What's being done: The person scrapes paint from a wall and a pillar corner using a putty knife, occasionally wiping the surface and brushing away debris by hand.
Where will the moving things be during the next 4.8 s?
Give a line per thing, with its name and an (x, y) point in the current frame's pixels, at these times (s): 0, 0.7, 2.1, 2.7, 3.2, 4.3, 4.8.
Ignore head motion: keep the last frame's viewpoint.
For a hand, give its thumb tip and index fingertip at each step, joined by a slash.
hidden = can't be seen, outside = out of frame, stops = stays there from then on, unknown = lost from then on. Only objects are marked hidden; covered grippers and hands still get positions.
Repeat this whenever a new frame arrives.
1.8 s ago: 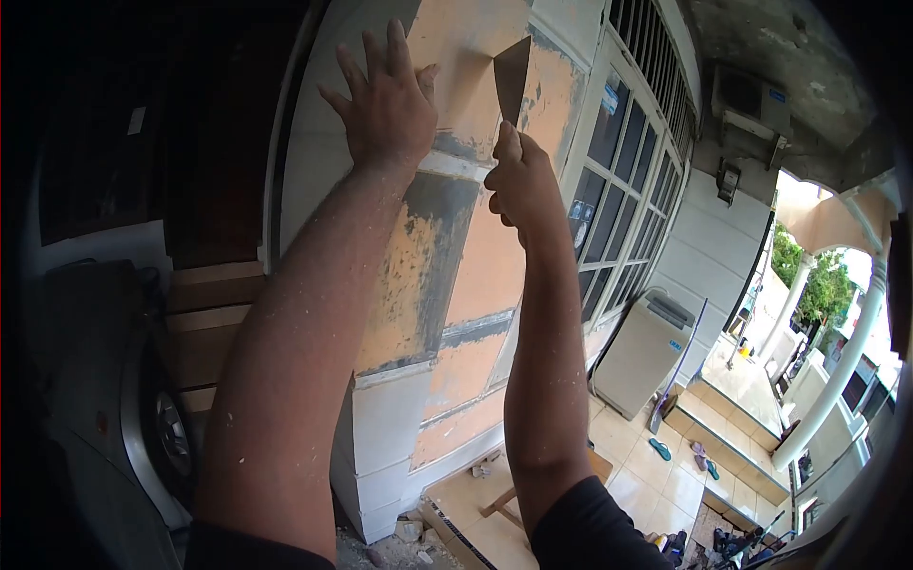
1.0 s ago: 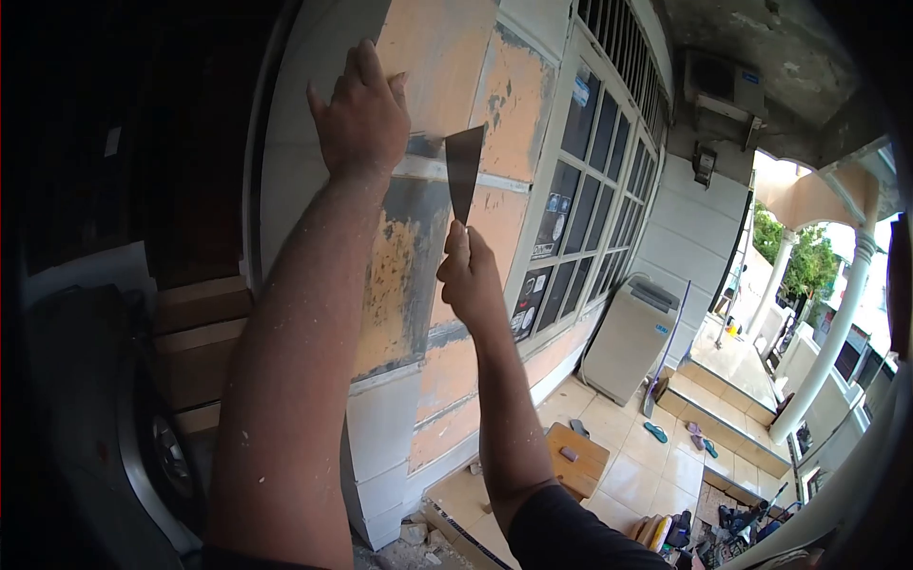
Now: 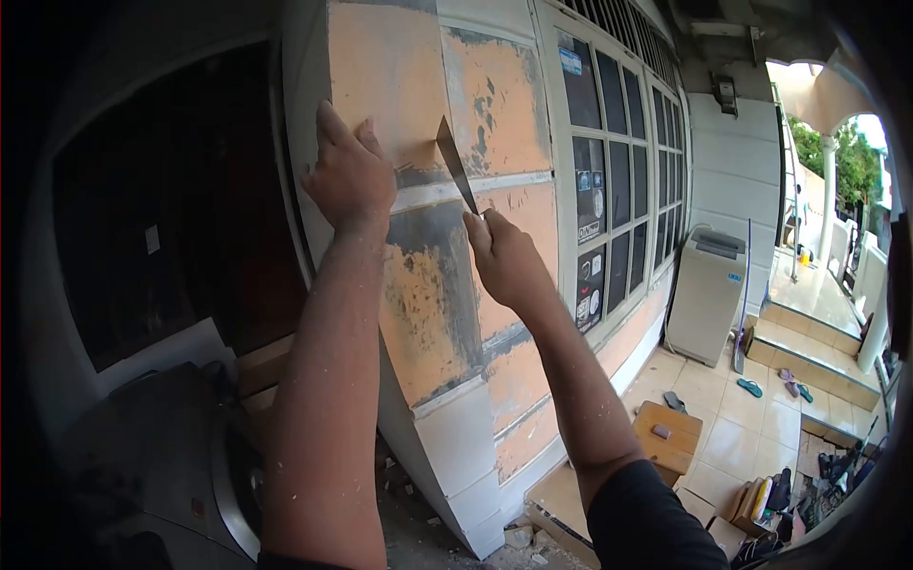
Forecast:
metal putty knife with wooden handle: (462, 185) (444, 130) (453, 201) (474, 170) (464, 196) (437, 173) (440, 150)
right hand: (467, 205)/(477, 229) (446, 150)/(451, 175) (453, 222)/(460, 232) (474, 184)/(474, 204) (465, 202)/(466, 218) (441, 188)/(446, 211) (440, 167)/(446, 190)

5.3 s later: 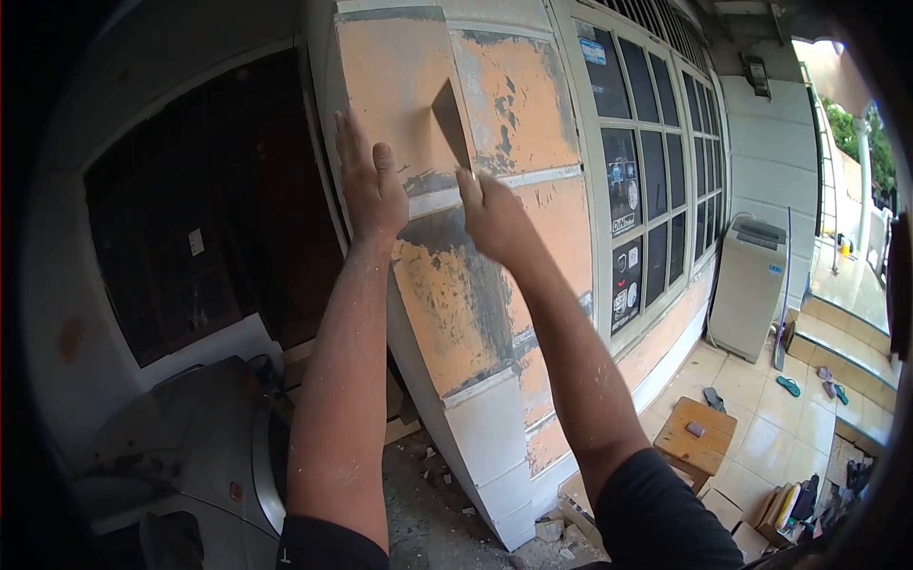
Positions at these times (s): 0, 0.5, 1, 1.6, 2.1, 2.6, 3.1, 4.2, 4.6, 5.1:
metal putty knife with wooden handle: (459, 150) (424, 138) (391, 89) (497, 410) (494, 310) (517, 242) (477, 231) (437, 114) (407, 198) (410, 122)
left hand: (383, 144)/(347, 107) (389, 141)/(335, 117) (385, 128)/(341, 115) (513, 423)/(492, 410) (509, 320)/(505, 314) (477, 209)/(447, 185) (394, 156)/(341, 135) (378, 162)/(348, 141) (354, 211)/(351, 186) (369, 212)/(361, 181)
right hand: (460, 172)/(469, 197) (428, 160)/(440, 187) (396, 119)/(414, 143) (503, 436)/(511, 423) (524, 386)/(529, 335) (534, 295)/(541, 247) (487, 274)/(490, 235) (454, 144)/(457, 122) (423, 236)/(427, 209) (416, 153)/(424, 140)

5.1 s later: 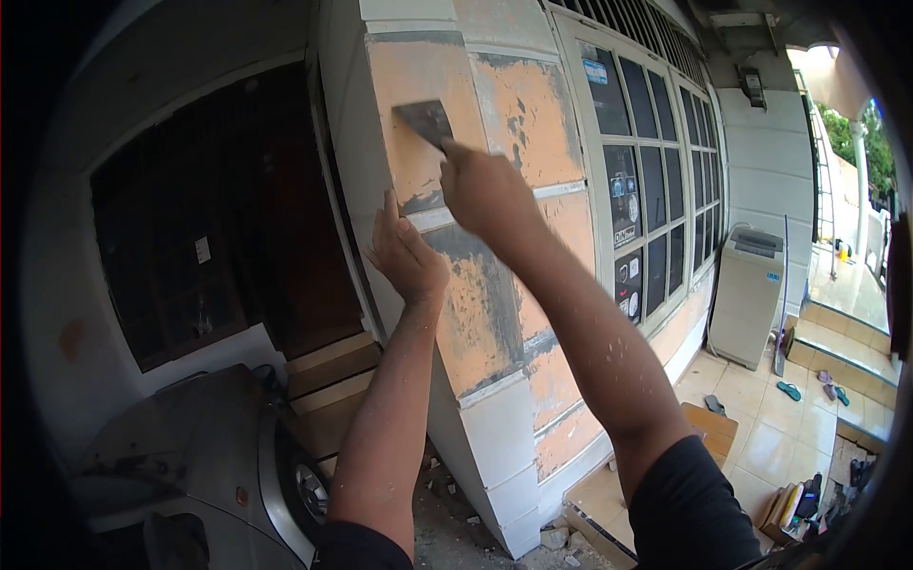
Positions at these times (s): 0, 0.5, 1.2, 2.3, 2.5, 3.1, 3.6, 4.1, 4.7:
metal putty knife with wooden handle: (439, 140) (413, 72) (405, 137) (436, 103) (429, 127) (407, 57) (404, 75) (401, 93) (404, 116)
left hand: (402, 219)/(391, 192) (409, 218)/(391, 191) (454, 145)/(458, 145) (447, 136)/(419, 102) (442, 151)/(413, 123) (414, 78)/(388, 38) (411, 101)/(395, 59) (414, 125)/(385, 125) (419, 153)/(387, 149)
right hand: (446, 168)/(451, 157) (417, 101)/(419, 92) (445, 182)/(477, 94) (481, 127)/(488, 105) (479, 126)/(490, 99) (483, 124)/(487, 95) (485, 125)/(488, 94) (483, 127)/(488, 94) (478, 125)/(479, 97)

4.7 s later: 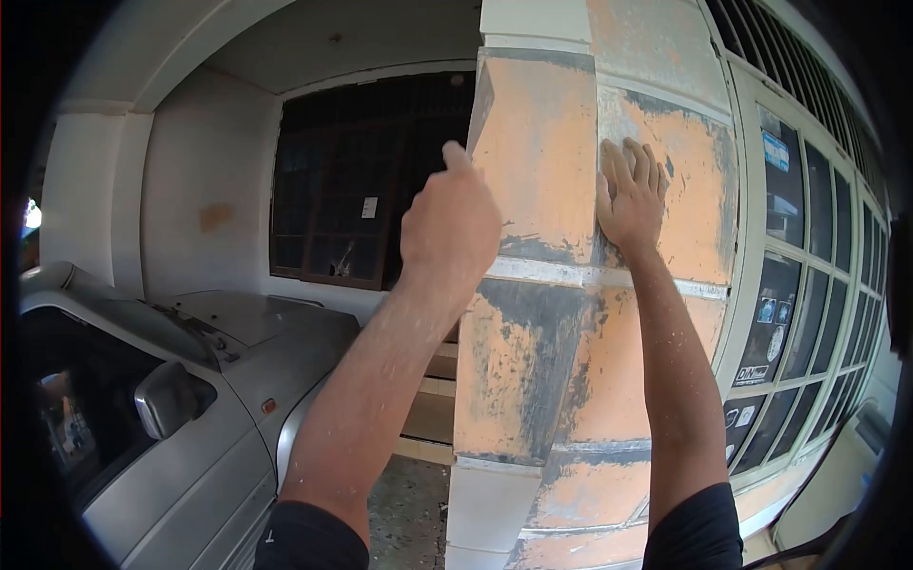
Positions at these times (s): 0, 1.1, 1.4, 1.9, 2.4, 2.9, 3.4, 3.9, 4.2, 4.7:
metal putty knife with wooden handle: (472, 140) (502, 156) (489, 161) (485, 185) (465, 269) (469, 248) (454, 243) (479, 232) (474, 235) (473, 219)
left hand: (476, 186)/(452, 173) (490, 235)/(488, 161) (484, 228)/(476, 155) (480, 252)/(468, 181) (462, 324)/(452, 253) (472, 303)/(457, 232) (451, 289)/(433, 223) (471, 299)/(459, 229) (469, 298)/(460, 232) (467, 291)/(451, 221)

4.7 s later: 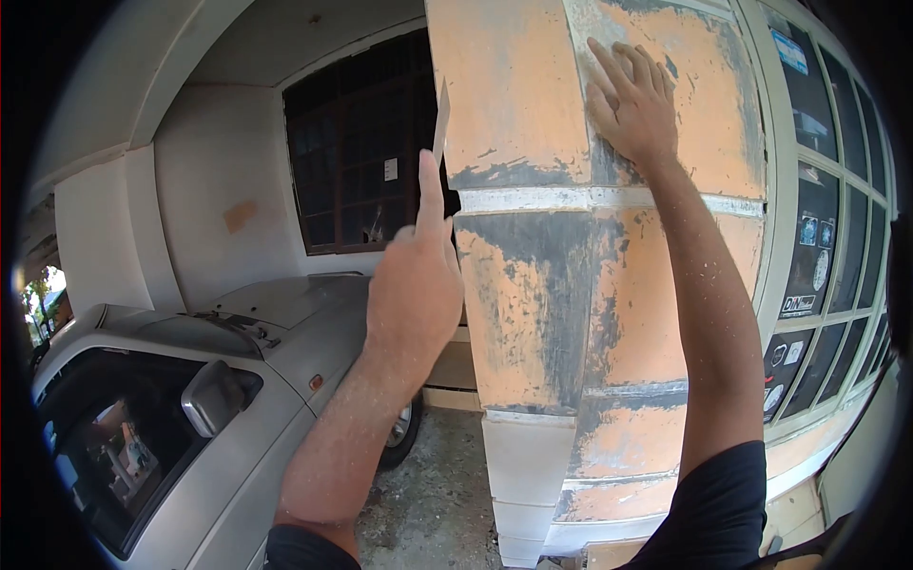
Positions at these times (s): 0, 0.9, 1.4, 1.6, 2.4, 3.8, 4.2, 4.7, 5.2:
metal putty knife with wooden handle: (438, 154) (432, 70) (431, 91) (437, 119) hidden (434, 70) outside (436, 231) (378, 221)
left hand: (448, 233)/(414, 161) (453, 155)/(419, 91) (446, 164)/(414, 101) (451, 194)/(421, 128) (449, 99)/(419, 60) (436, 143)/(409, 73) (433, 54)/(401, 5) (440, 275)/(424, 220) (387, 256)/(407, 246)

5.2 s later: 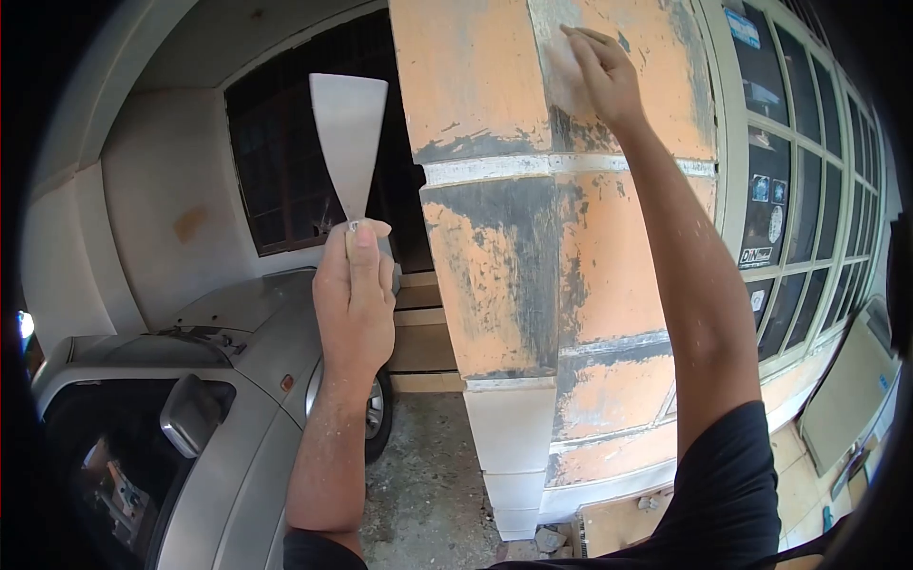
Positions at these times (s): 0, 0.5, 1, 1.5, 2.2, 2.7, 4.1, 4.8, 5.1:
metal putty knife with wooden handle: (352, 197) (459, 138) (519, 116) (551, 99) (541, 99) (523, 57) (568, 184) (539, 172) (516, 79)
left hand: (365, 230)/(381, 220) (494, 143)/(524, 150) (466, 152)/(462, 148) (462, 127)/(415, 94) (441, 66)/(415, 32) (416, 35)/(393, 33) (407, 36)/(398, 46) stops
right hand: (569, 52)/(559, 35) (528, 224)/(528, 128) (572, 166)/(556, 110) (569, 151)/(586, 125) (533, 157)/(557, 140) (522, 116)/(549, 127) (561, 216)/(570, 246) (533, 197)/(543, 163) (519, 109)/(526, 88)

